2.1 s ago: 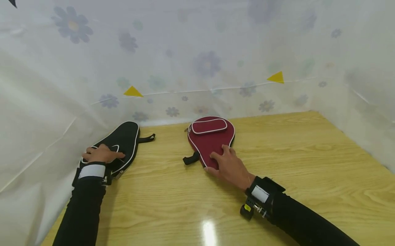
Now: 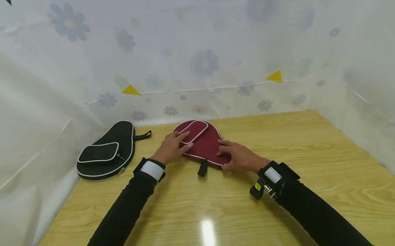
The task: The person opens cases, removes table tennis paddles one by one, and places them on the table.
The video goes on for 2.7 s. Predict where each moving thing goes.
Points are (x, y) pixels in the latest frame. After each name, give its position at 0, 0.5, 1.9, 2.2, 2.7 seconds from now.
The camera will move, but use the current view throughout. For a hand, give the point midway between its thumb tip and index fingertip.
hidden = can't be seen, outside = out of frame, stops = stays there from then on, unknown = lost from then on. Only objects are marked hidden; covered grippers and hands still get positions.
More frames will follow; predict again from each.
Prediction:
left hand: (191, 139) (189, 147) (183, 148) stops
right hand: (222, 162) (225, 160) (216, 155) (217, 154) (217, 149)

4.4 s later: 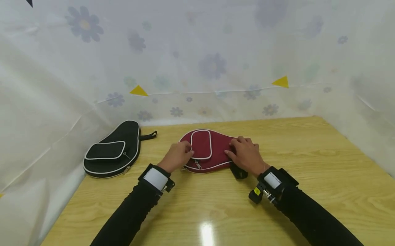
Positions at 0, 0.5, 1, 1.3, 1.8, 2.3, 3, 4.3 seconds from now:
left hand: (194, 151) (188, 171) (192, 172) (191, 173) (185, 173) (185, 173) (187, 174) (189, 172)
right hand: (230, 149) (203, 151) (197, 147) (198, 147) (198, 147) (195, 150) (203, 156) (215, 160)

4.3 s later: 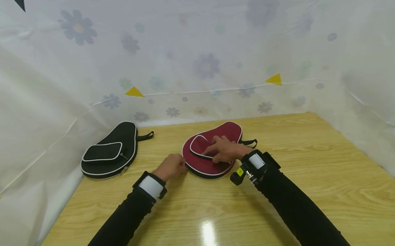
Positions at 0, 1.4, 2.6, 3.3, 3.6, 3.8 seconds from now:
right hand: (211, 159) (217, 158) (201, 151) (201, 154) (203, 156) (204, 158)

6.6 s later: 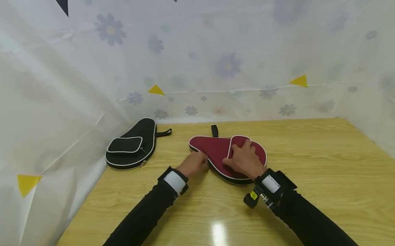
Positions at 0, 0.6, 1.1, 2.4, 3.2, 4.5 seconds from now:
red paddle case with white trim: (231, 156) (231, 155) (232, 154) (238, 152) (241, 154) (241, 155)
left hand: (207, 166) (206, 166) (204, 166) (196, 167) (199, 169) (201, 169)
right hand: (232, 155) (233, 152) (236, 151) (243, 148) (247, 149) (249, 150)

